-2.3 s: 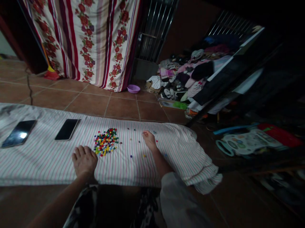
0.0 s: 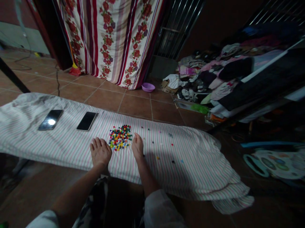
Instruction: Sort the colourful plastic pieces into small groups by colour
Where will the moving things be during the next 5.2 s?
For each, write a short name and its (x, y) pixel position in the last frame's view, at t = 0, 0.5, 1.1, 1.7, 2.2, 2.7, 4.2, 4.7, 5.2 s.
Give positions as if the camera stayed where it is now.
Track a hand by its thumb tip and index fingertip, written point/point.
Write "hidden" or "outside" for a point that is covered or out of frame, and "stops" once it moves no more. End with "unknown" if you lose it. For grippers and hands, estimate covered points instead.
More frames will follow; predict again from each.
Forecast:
right hand: (135, 137)/(133, 133) (133, 140)/(131, 133) (124, 127)/(125, 123) (115, 142)/(114, 136) (123, 143)/(120, 139) (126, 142)/(124, 138) (128, 148)/(122, 141) (129, 151)/(125, 150) (128, 152)/(123, 153)

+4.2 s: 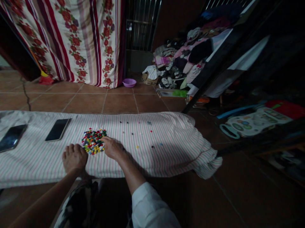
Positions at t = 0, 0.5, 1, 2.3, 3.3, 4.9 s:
small dark green plastic piece: hidden hidden hidden hidden (104, 130) (127, 122)
left hand: (82, 148)/(81, 147) (85, 150)/(82, 149) (82, 147)/(80, 146) (90, 142)/(91, 141) (105, 135)/(105, 136) (126, 123)/(127, 122)
right hand: (106, 145)/(99, 140) (107, 147)/(103, 148) (107, 149)/(103, 152) (105, 156)/(102, 154) (109, 145)/(106, 142) (105, 172)/(101, 169)

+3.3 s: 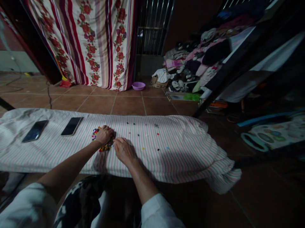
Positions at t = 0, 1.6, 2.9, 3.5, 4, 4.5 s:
small dark green plastic piece: (111, 130) (133, 123) (139, 123) stops
left hand: (112, 134)/(112, 136) (132, 124)/(133, 124) (137, 125)/(141, 125) (119, 122)/(121, 121) (93, 160)/(91, 151) (92, 175)/(95, 164)
right hand: (115, 144)/(112, 141) (109, 169)/(107, 166) unknown

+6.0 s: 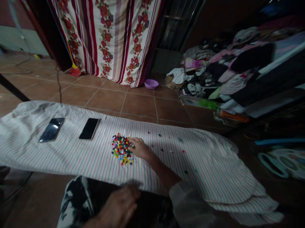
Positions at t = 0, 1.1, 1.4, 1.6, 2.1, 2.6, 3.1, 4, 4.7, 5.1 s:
small green plastic piece: hidden hidden hidden hidden hidden (133, 139) (133, 139) (161, 136) (159, 134) (159, 135)
left hand: (132, 213)/(137, 197) (116, 149)/(118, 141) (118, 149)/(119, 141) (117, 149)/(119, 141) (112, 151)/(112, 141) (114, 153)/(116, 147) (114, 153)/(116, 148) (114, 152)/(114, 145) stops
right hand: (128, 147)/(126, 139) (132, 141)/(127, 139) (133, 139)/(128, 137) (134, 140)/(130, 137) (134, 141)/(129, 140) (134, 142)/(131, 142) (134, 142)/(131, 140) (163, 138)/(160, 136) (162, 136)/(158, 134) (162, 136)/(158, 133)

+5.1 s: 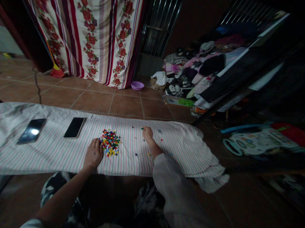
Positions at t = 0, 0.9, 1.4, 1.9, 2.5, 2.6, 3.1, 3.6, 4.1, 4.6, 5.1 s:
small reddish-brown plastic piece: hidden hidden hidden (121, 137) (133, 127) stops
right hand: (145, 130)/(142, 128) (132, 132)/(129, 129) (122, 139)/(119, 137) (122, 138)/(121, 138) (134, 128)/(132, 127) (134, 128)/(133, 127) (135, 128)/(131, 127) (131, 129)/(129, 127) (131, 128)/(129, 126) (115, 142)/(112, 143) (113, 143)/(112, 143)

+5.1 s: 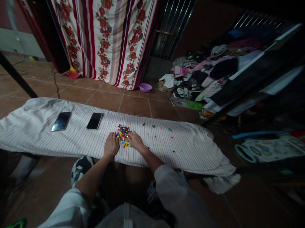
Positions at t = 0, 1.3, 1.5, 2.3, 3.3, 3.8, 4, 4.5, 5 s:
small pink plastic piece: hidden hidden hidden hidden (128, 135) (128, 135) (127, 134) (139, 133) (146, 133)
right hand: (128, 137)/(126, 137) (127, 136)/(125, 136) (126, 135)/(125, 136) (127, 135)/(126, 136) (129, 136)/(128, 135) (129, 135)/(128, 135) (128, 135)/(127, 135) (139, 134)/(138, 133) (148, 134)/(146, 134)

